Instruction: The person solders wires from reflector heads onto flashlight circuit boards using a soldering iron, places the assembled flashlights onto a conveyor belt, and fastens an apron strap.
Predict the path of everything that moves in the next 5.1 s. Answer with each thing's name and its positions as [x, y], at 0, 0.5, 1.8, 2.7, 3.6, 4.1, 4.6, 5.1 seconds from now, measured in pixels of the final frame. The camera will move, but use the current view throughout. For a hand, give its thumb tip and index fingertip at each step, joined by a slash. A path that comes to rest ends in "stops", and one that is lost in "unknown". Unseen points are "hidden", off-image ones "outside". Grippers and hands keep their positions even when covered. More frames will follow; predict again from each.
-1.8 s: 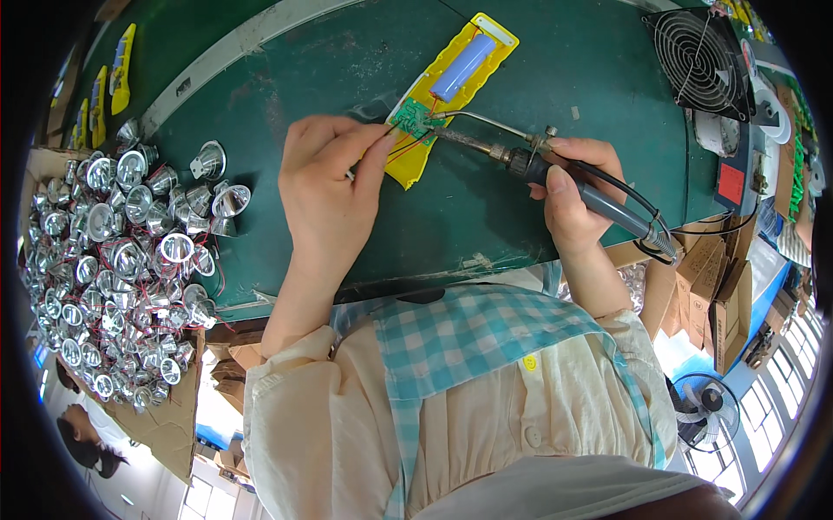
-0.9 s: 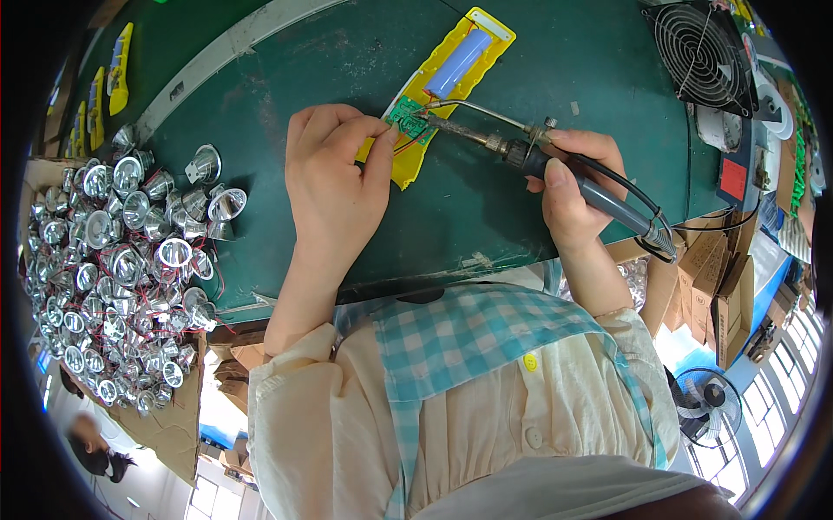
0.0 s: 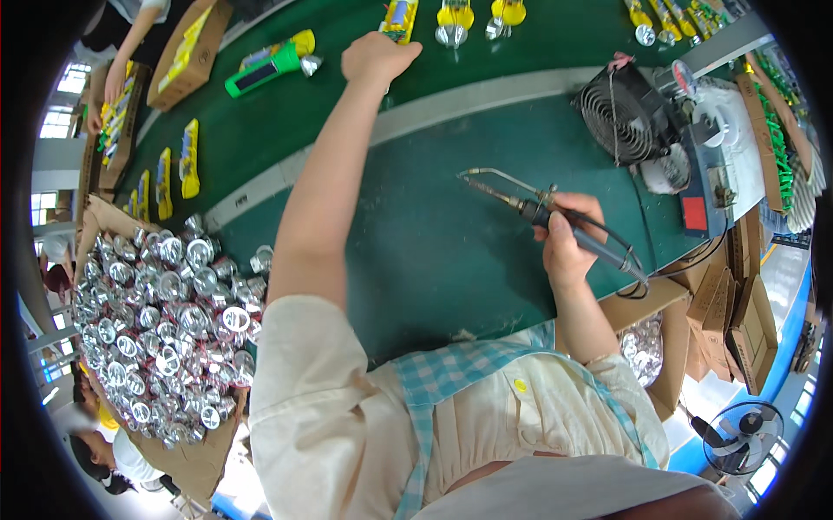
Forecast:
soldering iron: [553, 222] [557, 214] [550, 215] [497, 271] hidden hidden [496, 265] [483, 268]
yellow flashlight body: [400, 21] [480, 4] stops
yellow flashlight body: [189, 159] [190, 146] [418, 227] stops
silver reflector head: hidden hidden [196, 223] [396, 300] [387, 300] [382, 300] [351, 277] hidden
left hand: [416, 54]/[382, 56] [202, 158]/[181, 165] [216, 251]/[215, 250] [385, 265]/[383, 260] [388, 267]/[385, 264] [359, 260]/[345, 258] [373, 259]/[372, 256] [386, 259]/[381, 257]
right hand: [555, 216]/[562, 199] [567, 211]/[570, 191] [560, 207]/[560, 190] [495, 269]/[500, 246] unknown

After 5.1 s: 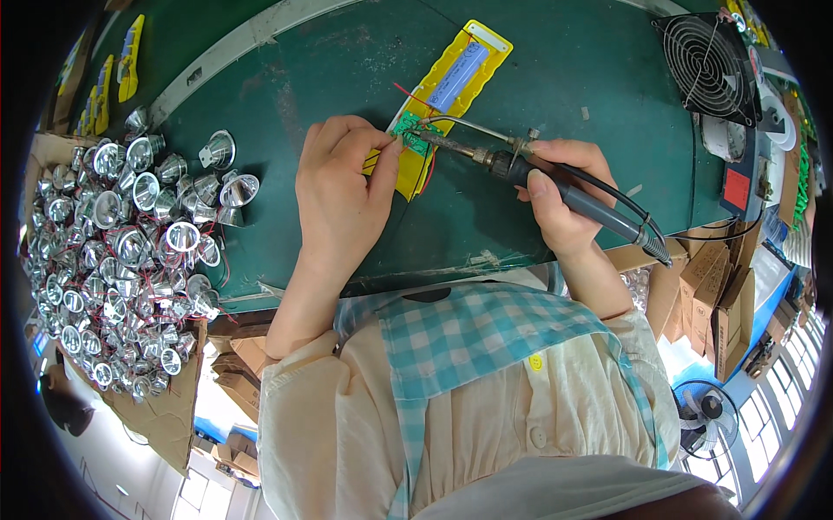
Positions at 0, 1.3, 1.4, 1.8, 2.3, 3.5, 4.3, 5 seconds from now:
soldering iron: [536, 178] [651, 163] [643, 146] [642, 147] [635, 143] [638, 138] [549, 173] [542, 173]
yellow flashlight body: [440, 108] outside hidden hidden hidden hidden hidden hidden
yellow flashlight body: [129, 58] [129, 58] [129, 58] [129, 58] [146, 36] [446, 101] stops
left hand: [391, 148]/[384, 144] outside outside outside [157, 51]/[147, 61] [301, 87]/[277, 71] [395, 138]/[395, 132] [400, 134]/[396, 132]
right hand: [527, 181]/[543, 151] [651, 151]/[662, 135] [649, 143]/[658, 129] [653, 143]/[658, 128] [635, 135]/[644, 121] [654, 139]/[657, 117] [548, 174]/[559, 144] [535, 175]/[547, 146]

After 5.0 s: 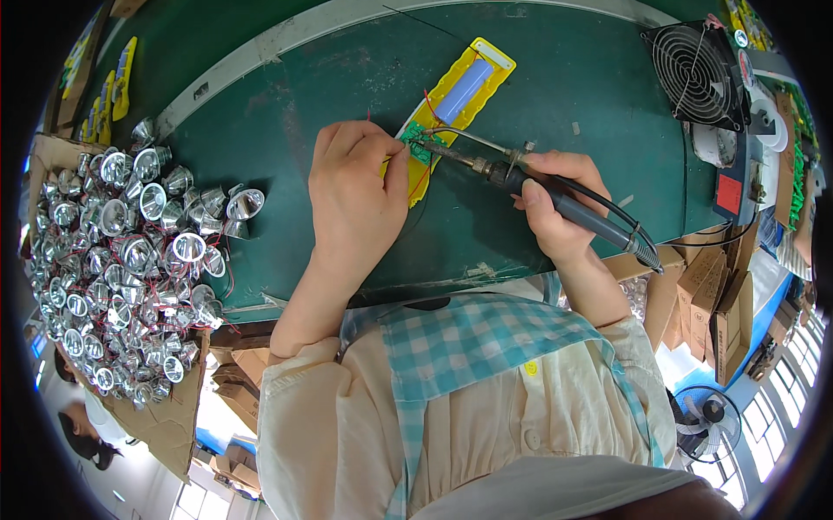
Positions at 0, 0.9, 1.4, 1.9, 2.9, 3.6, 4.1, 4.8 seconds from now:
soldering iron: [534, 188] [549, 194] [538, 195] [546, 192] [580, 178] [589, 163] [610, 170] [598, 172]
yellow flashlight body: [445, 121] [445, 121] [445, 121] [445, 121] outside outside stops
yellow flashlight body: [124, 78] [124, 78] [124, 78] [124, 78] [124, 78] [151, 36] [402, 110] [402, 110]
silver reflector head: hidden [342, 177] [376, 192] [377, 189] outside outside stops
left hand: [399, 153]/[396, 152] [379, 156]/[371, 147] [400, 171]/[397, 164] [399, 169]/[396, 161] outside [159, 57]/[137, 64] [264, 48]/[228, 40] [103, 76]/[116, 76]
right hand: [527, 191]/[538, 163] [550, 193]/[561, 168] [536, 198]/[546, 169] [548, 194]/[558, 166] [589, 172]/[596, 153] [593, 156]/[602, 141] [623, 169]/[629, 151] [583, 153]/[587, 135]

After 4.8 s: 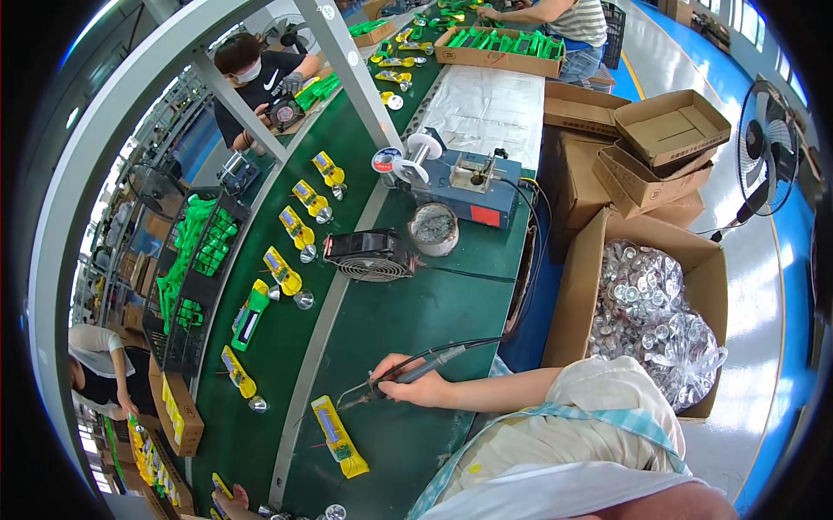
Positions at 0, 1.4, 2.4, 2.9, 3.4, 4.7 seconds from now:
soldering iron: [404, 377] [408, 369] [405, 380] [404, 369] [403, 370] [384, 414]
yellow flashlight body: [338, 437] [338, 437] [341, 439] [352, 423] stops
left hand: [210, 488]/[219, 488] [280, 497]/[271, 497] [375, 462]/[341, 454] [319, 501]/[311, 512] [324, 513]/[324, 519] [355, 454]/[351, 453]
right hand: [383, 387]/[377, 379] [405, 363]/[399, 354] [389, 386]/[385, 378] [401, 362]/[393, 354] [400, 363]/[391, 355] [384, 416]/[375, 404]

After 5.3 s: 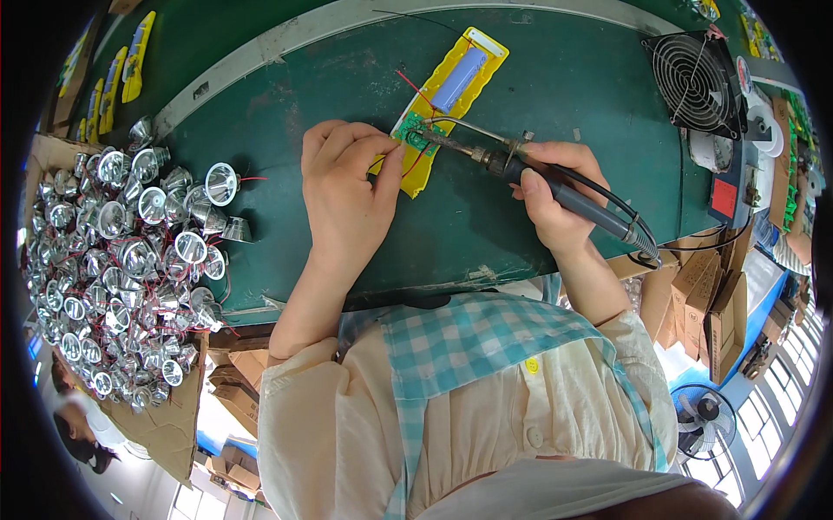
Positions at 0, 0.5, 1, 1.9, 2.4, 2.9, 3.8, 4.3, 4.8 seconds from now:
soldering iron: [531, 177] [539, 174] [549, 176] [551, 184] [537, 182] [551, 183] [585, 170] [595, 157] [603, 165]
yellow flashlight body: [439, 110] [439, 110] [439, 110] [439, 110] [439, 110] [439, 110] outside outside hidden
yellow flashlight body: [137, 56] [137, 56] [137, 56] [137, 56] [137, 56] [137, 56] [137, 56] [172, 10] [412, 127]
silver reflector head: hidden hidden hidden [368, 185] [370, 185] hidden hidden outside hidden
right hand: [522, 177]/[534, 152] [535, 174]/[546, 149] [547, 175]/[559, 150] [548, 180]/[558, 153] [533, 182]/[542, 155] [552, 181]/[561, 156] [591, 166]/[600, 149] [603, 154]/[609, 137] [616, 162]/[622, 140]

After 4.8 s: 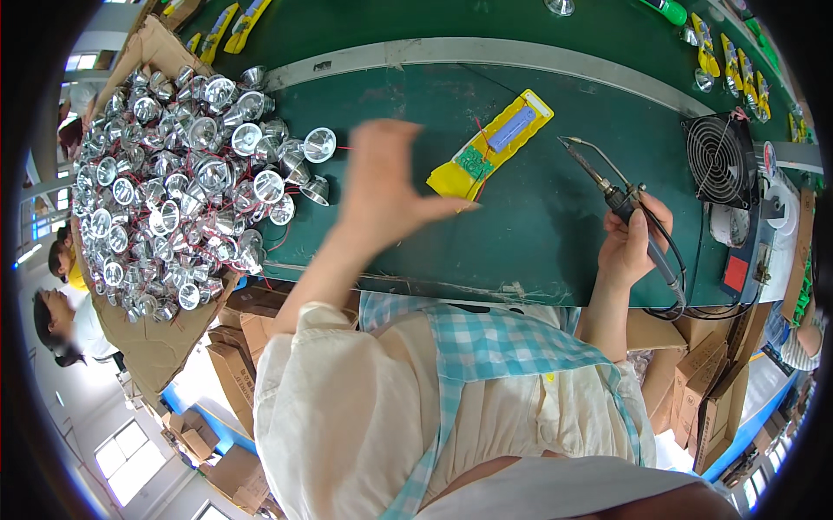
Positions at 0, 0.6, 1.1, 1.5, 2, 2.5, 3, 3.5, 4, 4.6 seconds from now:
soldering iron: [630, 214] [569, 228] [560, 222] [567, 221] [563, 225] [569, 221] [557, 216] [563, 219] [591, 217] [632, 209]
silver reflector head: [319, 144] hidden hidden hidden hidden [415, 189] hidden hidden hidden outside
left hand: [449, 194]/[417, 128] [441, 182]/[439, 176] [452, 183]/[450, 179] unknown
right hand: [641, 213]/[648, 196] [569, 227]/[583, 207] [557, 222]/[570, 202] [566, 223]/[578, 202] [559, 226]/[573, 204] [566, 221]/[578, 201] [555, 217]/[566, 196] [554, 220]/[566, 200] [592, 216]/[605, 198] [638, 209]/[647, 197]

